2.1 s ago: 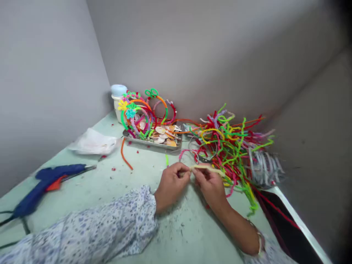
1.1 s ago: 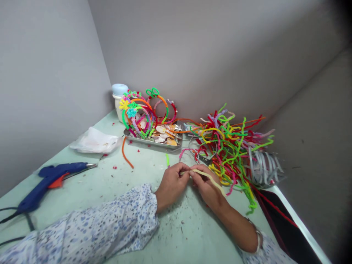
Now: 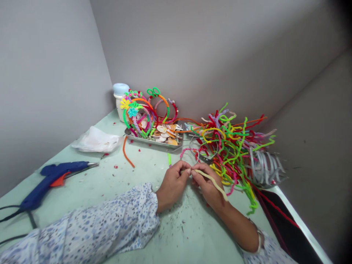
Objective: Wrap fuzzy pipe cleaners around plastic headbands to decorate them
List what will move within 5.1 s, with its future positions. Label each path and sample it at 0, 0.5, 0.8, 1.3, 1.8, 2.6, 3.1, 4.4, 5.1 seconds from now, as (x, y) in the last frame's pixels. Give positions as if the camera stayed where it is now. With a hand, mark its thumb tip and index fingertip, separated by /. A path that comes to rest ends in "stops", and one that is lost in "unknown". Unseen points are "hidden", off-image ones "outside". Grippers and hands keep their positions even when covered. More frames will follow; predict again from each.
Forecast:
pale yellow pipe cleaner: (211, 179) (213, 177) (213, 177) (212, 176) (212, 178) (211, 177) (203, 185) (202, 186) (204, 179)
right hand: (193, 171)/(193, 170) (195, 170)/(193, 169) (195, 169)/(194, 169) (195, 170)/(193, 170) (193, 171)/(192, 171) (193, 172)/(193, 171) (205, 162)/(200, 164) (196, 169)/(194, 172) (213, 161)/(206, 166)

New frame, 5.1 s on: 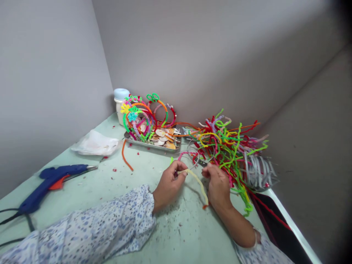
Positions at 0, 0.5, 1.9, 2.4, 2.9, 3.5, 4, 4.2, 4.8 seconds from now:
pale yellow pipe cleaner: (200, 183) (199, 181) (198, 188) (189, 172) (187, 173) (188, 169) (184, 172) stops
short lime green pipe cleaner piece: (172, 160) (170, 160) (171, 160) (173, 159) (176, 157) (179, 156) (181, 155) (178, 152) (174, 153)
right hand: (208, 165)/(203, 170) (201, 168)/(197, 164) (192, 172)/(192, 176) (192, 172)/(191, 176) (192, 171)/(191, 174) (193, 170)/(191, 171) (192, 170)/(189, 171) (192, 170)/(189, 170) (191, 173)/(188, 172)

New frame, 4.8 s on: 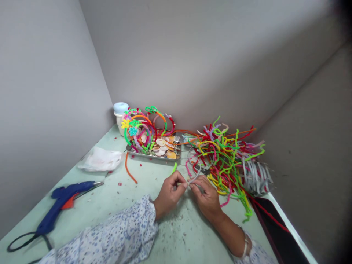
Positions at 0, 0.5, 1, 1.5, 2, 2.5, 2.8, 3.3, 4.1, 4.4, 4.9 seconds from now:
pale yellow pipe cleaner: (186, 185) (186, 185) (185, 181) (184, 173) (183, 173) (181, 171) (180, 171) (179, 171) stops
thin grey plastic headband: (197, 164) (198, 163) (199, 162) (200, 161) (202, 160) stops
left hand: (187, 184)/(184, 187) (187, 185)/(185, 188) (187, 185)/(185, 188) (187, 184)/(185, 187) (187, 184)/(186, 187) (188, 183)/(187, 186) (188, 183)/(187, 185) (188, 182)/(187, 185) (186, 181)/(185, 183) (187, 182)/(187, 183) (187, 180)/(186, 180)
right hand: (192, 185)/(189, 185) (192, 186)/(189, 184) (191, 184)/(191, 182) (191, 183)/(195, 181) (192, 183)/(195, 178) (193, 182)/(195, 171) (194, 182)/(195, 169) (194, 180)/(198, 167) (192, 181)/(195, 170) stops

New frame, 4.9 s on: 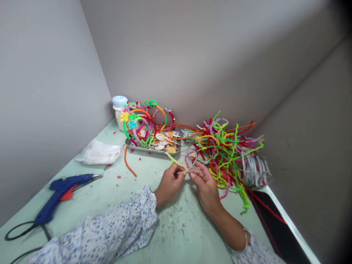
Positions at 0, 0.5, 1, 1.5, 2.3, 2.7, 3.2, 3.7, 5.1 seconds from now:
pale yellow pipe cleaner: (176, 162) (177, 164) (179, 170) (179, 170) (178, 171) (179, 181) (181, 178) (186, 189) (192, 190)
left hand: (186, 172)/(185, 172) (187, 173)/(189, 173) (187, 174)/(190, 177) (188, 174)/(191, 175) (188, 175)/(190, 176) (187, 178)/(190, 178) (188, 177)/(192, 176) (188, 178)/(192, 178) (189, 176)/(189, 182)
right hand: (193, 174)/(196, 163) (195, 170)/(193, 169) (194, 170)/(192, 176) (195, 169)/(191, 176) (195, 170)/(193, 177) (195, 171)/(193, 178) (196, 170)/(194, 178) (196, 170)/(194, 178) (194, 172)/(196, 182)

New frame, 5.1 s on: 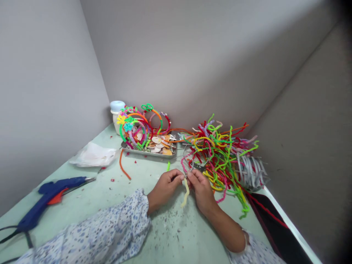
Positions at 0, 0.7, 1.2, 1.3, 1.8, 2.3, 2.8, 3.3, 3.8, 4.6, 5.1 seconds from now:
pale yellow pipe cleaner: (187, 191) (192, 195) (193, 196) (194, 196) (194, 197) (193, 199) (183, 177) stops
left hand: (184, 176)/(184, 183) (184, 175)/(184, 182) (183, 175)/(183, 181) (183, 175)/(182, 182) (182, 176)/(182, 181) (182, 175)/(181, 180) (182, 175)/(180, 177) (182, 176)/(179, 178) (182, 175)/(179, 178) stops
right hand: (190, 173)/(191, 183) (189, 174)/(189, 182) (185, 178)/(186, 179) (186, 178)/(186, 179) (186, 178)/(187, 179) (185, 177)/(185, 178) (187, 177)/(185, 179) (187, 177)/(185, 179) (187, 175)/(185, 177) (189, 176)/(184, 177) (188, 176)/(186, 180)

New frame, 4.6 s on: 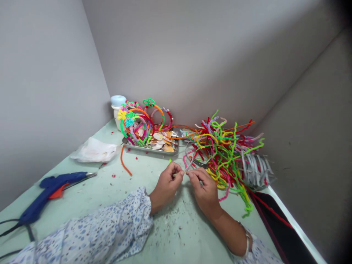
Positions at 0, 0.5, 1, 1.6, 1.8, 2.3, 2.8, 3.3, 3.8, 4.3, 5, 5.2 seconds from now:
pale yellow pipe cleaner: (184, 174) (185, 173) (186, 168) (186, 166) (184, 164) (185, 162) (184, 161) (186, 163) (184, 162) (180, 165) (181, 166) (184, 164)
left hand: (184, 171)/(182, 175) (185, 174)/(184, 176) (186, 175)/(184, 178) (186, 175)/(185, 178) (186, 176)/(185, 178) (187, 176)/(185, 179) (187, 176)/(185, 179) (188, 177)/(186, 180) (188, 177)/(186, 178) (189, 177)/(189, 179) stops
right hand: (191, 174)/(186, 175) (191, 174)/(188, 178) (190, 174)/(191, 181) (190, 173)/(190, 179) (190, 173)/(191, 181) (190, 173)/(193, 181) (191, 172)/(191, 179) (191, 172)/(189, 178) (191, 170)/(191, 176) (191, 170)/(188, 175) (191, 170)/(189, 177) (191, 170)/(191, 179)

